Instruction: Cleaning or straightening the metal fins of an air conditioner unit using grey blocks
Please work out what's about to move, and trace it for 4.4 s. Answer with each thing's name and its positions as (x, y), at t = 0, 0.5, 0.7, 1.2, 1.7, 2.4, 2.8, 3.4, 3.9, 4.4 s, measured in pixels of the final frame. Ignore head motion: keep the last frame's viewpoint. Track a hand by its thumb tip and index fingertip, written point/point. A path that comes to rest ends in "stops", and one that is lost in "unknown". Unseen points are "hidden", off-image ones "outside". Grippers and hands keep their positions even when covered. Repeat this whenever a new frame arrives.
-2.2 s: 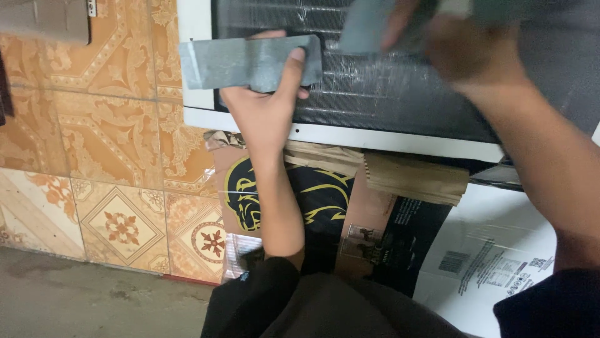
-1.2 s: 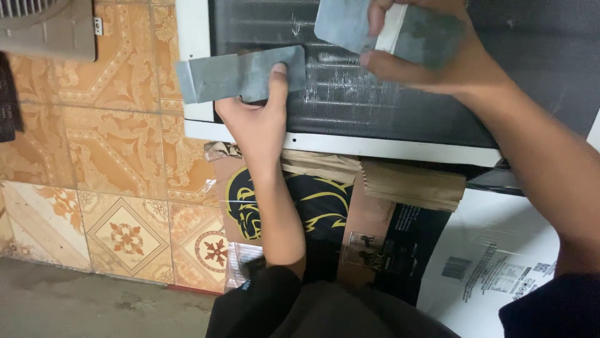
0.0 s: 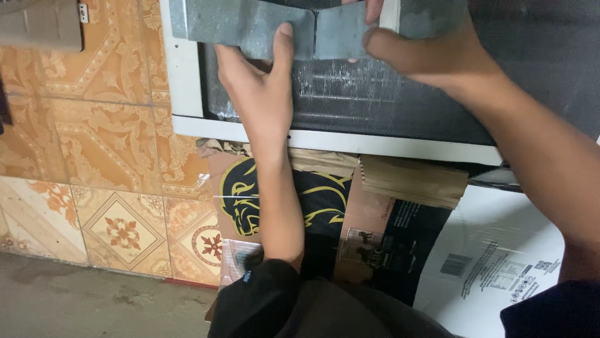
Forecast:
grey metal plate with white tape: (390, 21) (387, 22) (385, 24) (380, 29) (388, 22) (385, 26) (391, 20) (389, 16) (386, 28) (386, 24)
right hand: (366, 41)/(370, 26) (366, 38)/(367, 21) (365, 37)/(369, 21) (356, 44)/(363, 26) (369, 39)/(379, 33) (362, 41)/(371, 22) (371, 36)/(382, 31) (368, 36)/(395, 32) (362, 43)/(371, 26) (366, 42)/(373, 26)

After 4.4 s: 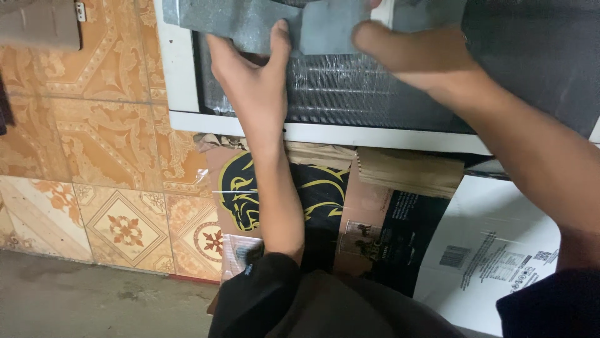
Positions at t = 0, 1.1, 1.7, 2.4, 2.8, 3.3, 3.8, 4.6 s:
grey metal plate with white tape: (382, 15) (376, 23) (375, 26) (373, 26) outside (373, 25) (373, 24) outside
left hand: (282, 26)/(246, 15) (284, 26)/(250, 18) (283, 28)/(249, 17) (281, 28)/(249, 22) (280, 27)/(249, 29) (281, 29)/(244, 22) (283, 32)/(244, 15) (274, 26)/(232, 13)
right hand: (362, 34)/(369, 18) (358, 39)/(362, 22) (349, 44)/(363, 19) (350, 43)/(363, 19) (365, 10)/outside (350, 38)/(367, 25) (349, 34)/(366, 23) outside

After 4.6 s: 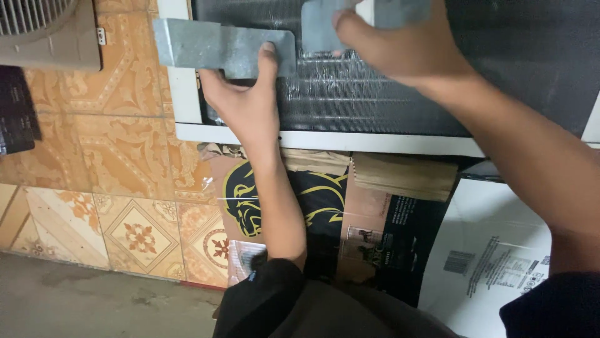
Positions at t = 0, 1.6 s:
grey metal plate with white tape: (369, 16) (362, 33)
right hand: (343, 22)/(351, 11) (339, 39)/(335, 48)

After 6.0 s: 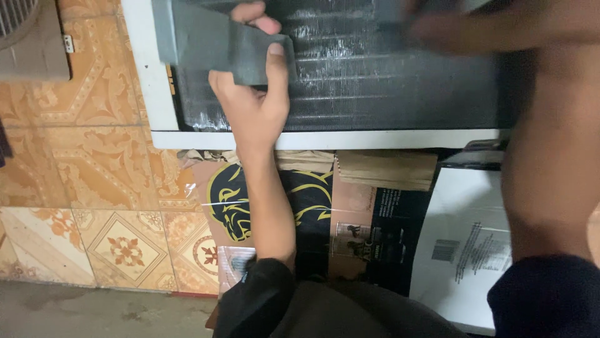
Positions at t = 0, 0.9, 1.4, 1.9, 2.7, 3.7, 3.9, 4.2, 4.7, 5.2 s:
bent grey metal plate: (225, 47) (337, 57) (349, 55) (350, 55) (349, 54) (347, 57) (348, 57) (349, 59) (349, 62) (351, 64)
grey metal plate with white tape: hidden (496, 55) (494, 51) (491, 52) (489, 61) (484, 74) (487, 70) stops
left hand: (279, 48)/(268, 21) (383, 63)/(374, 34) (401, 65)/(385, 33) (398, 66)/(388, 38) (399, 61)/(391, 38) (397, 64)/(388, 39) (398, 65)/(390, 39) (398, 67)/(390, 41) stops

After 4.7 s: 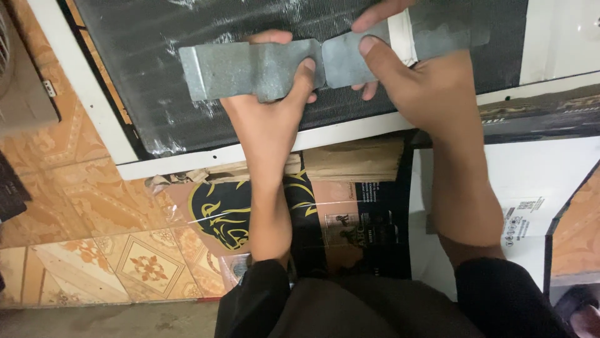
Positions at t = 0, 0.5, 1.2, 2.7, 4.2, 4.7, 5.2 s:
bent grey metal plate: (251, 70) (254, 72) (259, 81) (188, 102) (193, 104) (196, 104) (208, 109)
grey metal plate with white tape: (403, 41) (401, 44) (402, 54) (394, 63) (389, 63) (427, 51) outside
left hand: (308, 65)/(287, 42) (307, 66)/(289, 43) (310, 75)/(296, 52) (241, 79)/(221, 63) (244, 83)/(226, 66) (246, 83)/(228, 67) (260, 82)/(226, 59)
right hand: (366, 45)/(364, 25) (365, 47)/(364, 28) (363, 66)/(359, 45) (357, 62)/(353, 46) (353, 49)/(358, 37) (388, 39)/(396, 15) (564, 19)/outside

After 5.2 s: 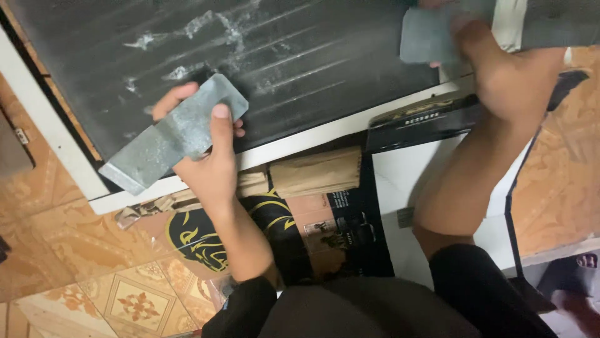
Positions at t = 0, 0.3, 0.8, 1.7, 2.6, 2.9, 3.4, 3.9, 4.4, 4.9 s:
bent grey metal plate: (175, 136) (179, 127) (182, 125) (186, 124) stops
grey metal plate with white tape: (504, 23) (502, 26) (443, 39) (450, 43) (408, 61) (423, 55) (423, 48) (411, 55) (428, 47) (424, 49)
left hand: (221, 107)/(187, 90) (222, 103)/(187, 91) (224, 102)/(191, 86) (227, 104)/(197, 87) stops
right hand: (474, 26)/(498, 3) outside (427, 38)/(406, 26) (427, 34)/(423, 29) (386, 55)/(380, 55) (399, 56)/(389, 56) (412, 43)/(392, 26) (393, 49)/(379, 54) (417, 36)/(395, 36) (414, 37)/(389, 30)

